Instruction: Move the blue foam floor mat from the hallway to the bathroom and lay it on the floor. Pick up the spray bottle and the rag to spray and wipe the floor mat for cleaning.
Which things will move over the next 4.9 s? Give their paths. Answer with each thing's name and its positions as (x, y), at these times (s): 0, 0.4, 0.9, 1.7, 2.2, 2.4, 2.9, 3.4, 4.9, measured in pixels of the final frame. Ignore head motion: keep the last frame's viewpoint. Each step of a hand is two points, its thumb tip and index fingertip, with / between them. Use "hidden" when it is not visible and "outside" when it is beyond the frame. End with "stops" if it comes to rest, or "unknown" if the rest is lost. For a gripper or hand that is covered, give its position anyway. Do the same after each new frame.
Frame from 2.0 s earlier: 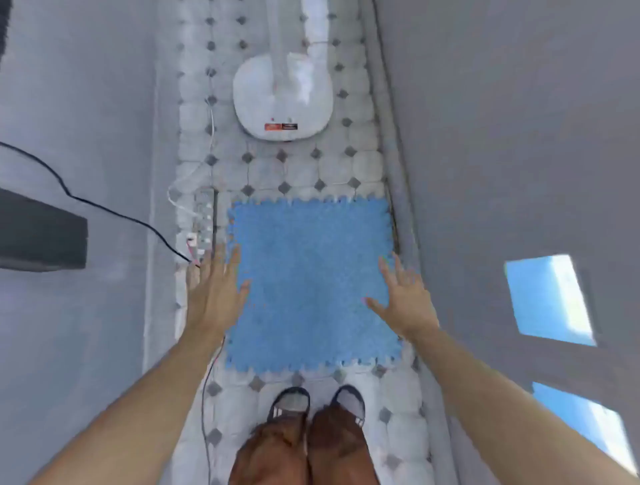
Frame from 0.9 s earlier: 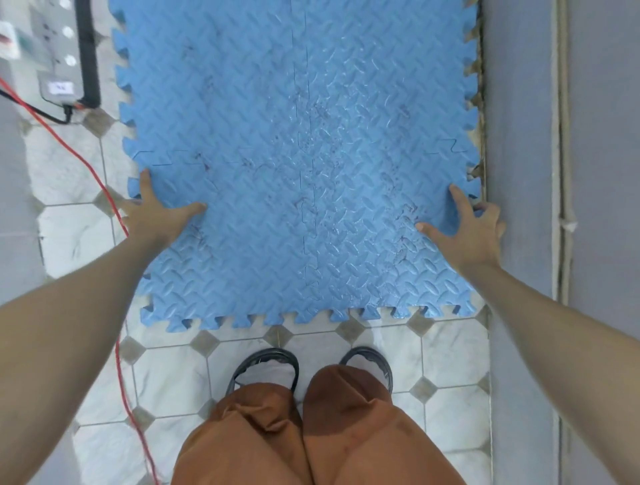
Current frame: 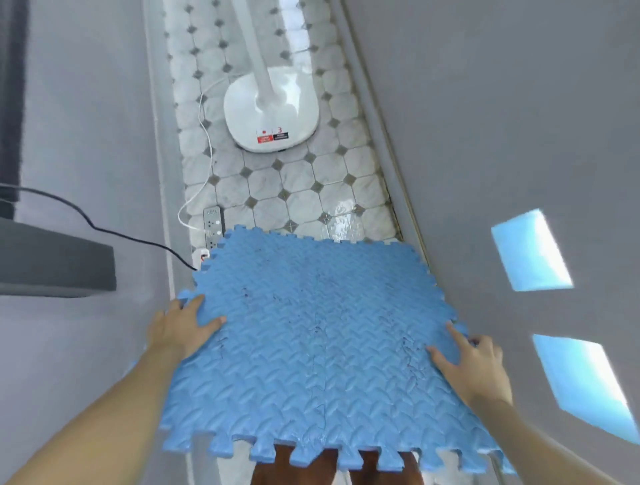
blue foam floor mat: (322, 318) (332, 421) outside outside outside outside outside outside outside
left hand: (223, 313)/(200, 292) (181, 352)/(168, 306) outside/(293, 444) outside outside outside outside outside unknown
right hand: (431, 346)/(450, 323) outside outside unknown

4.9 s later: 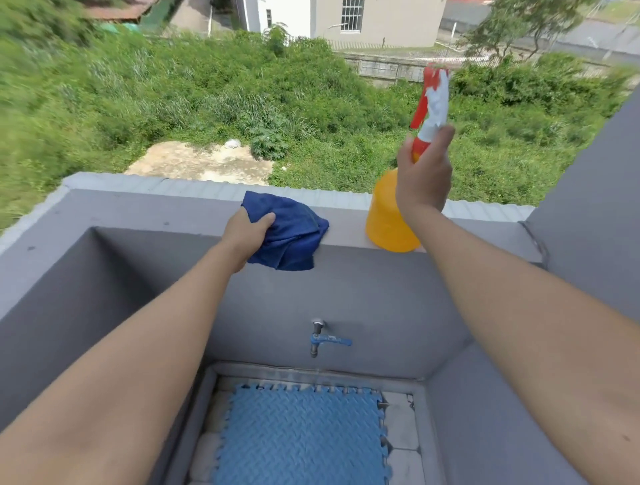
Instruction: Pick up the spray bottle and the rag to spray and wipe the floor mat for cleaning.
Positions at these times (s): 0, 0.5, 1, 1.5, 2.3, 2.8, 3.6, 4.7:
dark blue rag: (285, 231) (175, 400) outside outside outside outside outside outside
orange spray bottle: (402, 195) (377, 402) outside outside outside outside outside outside
left hand: (273, 211)/(267, 208) (172, 377)/(183, 369) (204, 479)/(207, 480) outside/(253, 470) outside/(251, 474) outside/(254, 473) outside/(246, 483) outside/(284, 484)
right hand: (414, 139)/(432, 134) (372, 346)/(388, 305) (314, 482)/outside (289, 479)/outside outside outside outside outside

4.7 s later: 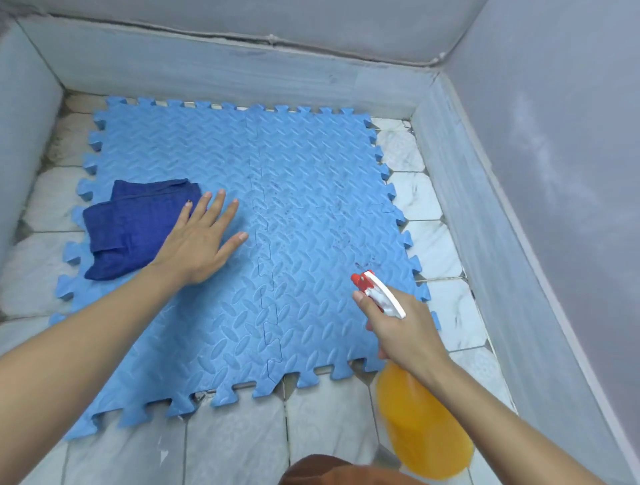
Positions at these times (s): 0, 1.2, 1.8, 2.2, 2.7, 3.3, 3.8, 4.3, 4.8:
dark blue rag: (138, 224) (138, 224) (138, 224) (138, 224) (138, 224) (138, 224) (141, 207) (147, 150) (203, 138)
orange spray bottle: (420, 405) (433, 343) (487, 362) (501, 361) (499, 361) (506, 357) stops
left hand: (244, 233)/(233, 198) (309, 216)/(299, 184) (393, 215)/(402, 184) (465, 295)/(475, 258) (429, 277)/(438, 233) (273, 200)/(257, 159) (179, 212)/(155, 188) (181, 159)/(162, 135) (225, 154)/(223, 132)
right hand: (356, 289)/(368, 312) (404, 210)/(405, 237) (523, 268)/(523, 284) (575, 337)/(606, 335) (565, 352)/outside (355, 194)/(412, 148) (268, 209)/(288, 181) (281, 205)/(292, 183) (282, 205)/(292, 183)

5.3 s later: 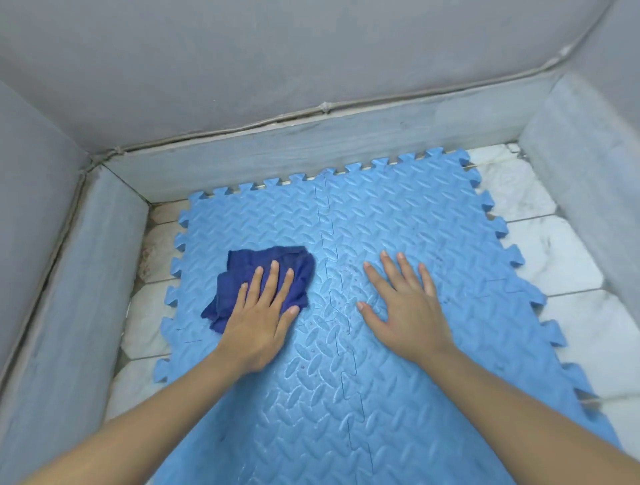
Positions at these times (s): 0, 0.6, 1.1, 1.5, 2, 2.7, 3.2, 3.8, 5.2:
dark blue rag: (262, 285) (331, 209) (389, 204) (398, 268) (420, 202) (384, 391) (438, 277) (470, 279) (281, 440)
left hand: (295, 305)/(288, 271) (372, 210)/(361, 188) (433, 208)/(429, 182) (445, 293)/(443, 261) (464, 212)/(458, 185) (458, 436)/(431, 388) (499, 309)/(476, 268) (537, 306)/(530, 270) (314, 479)/(286, 431)
right hand: (362, 303)/(366, 265) (499, 293)/(496, 270) (499, 293)/(496, 270) (500, 296)/(498, 270) (502, 295)/(496, 270) (563, 362)/(563, 328) (566, 434)/(572, 393) (574, 437)/(575, 394) (376, 350)/(380, 314)

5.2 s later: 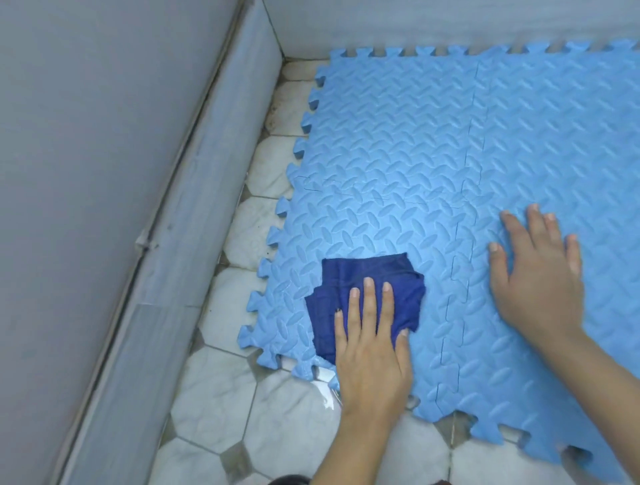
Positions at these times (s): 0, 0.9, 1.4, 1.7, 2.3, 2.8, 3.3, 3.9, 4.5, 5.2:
dark blue rag: (365, 300) (285, 317) (372, 198) (433, 246) (550, 242) (603, 241) (572, 337) (484, 249) (404, 197) (445, 53)
left hand: (400, 330)/(382, 288) (321, 328)/(292, 303) (410, 188)/(394, 159) (462, 281)/(461, 240) (572, 254)/(565, 214) (632, 269)/(630, 228) (598, 405)/(623, 364) (490, 286)/(499, 249) (426, 214)/(416, 181) unknown
right hand: (499, 246)/(513, 216) (500, 246)/(512, 216) (541, 268)/(535, 233) (543, 265)/(535, 232) outside outside outside (610, 281)/(603, 241) outside unknown

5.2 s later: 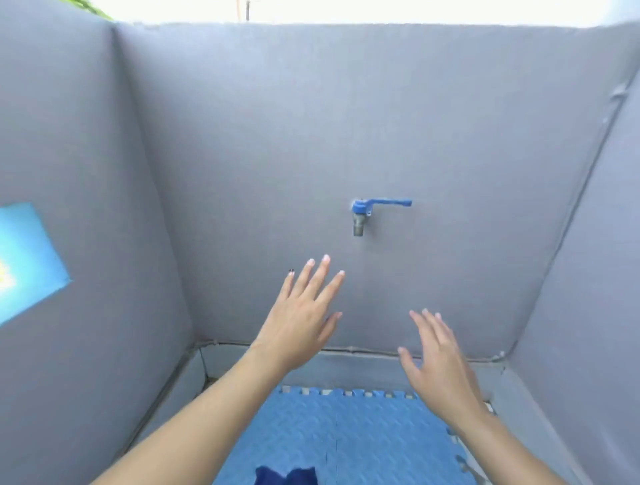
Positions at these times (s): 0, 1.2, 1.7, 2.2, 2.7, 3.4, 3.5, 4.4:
dark blue rag: (286, 477) (286, 477) (286, 477) outside (398, 427) (352, 435) (393, 432) outside
left hand: (337, 313)/(336, 279) (304, 303)/(294, 262) (286, 315)/(273, 274) outside (427, 443)/(423, 421) (369, 458)/(365, 433) (417, 457)/(415, 431) outside
right hand: (403, 347)/(413, 310) (376, 250)/(394, 203) (386, 246)/(400, 184) outside outside stops

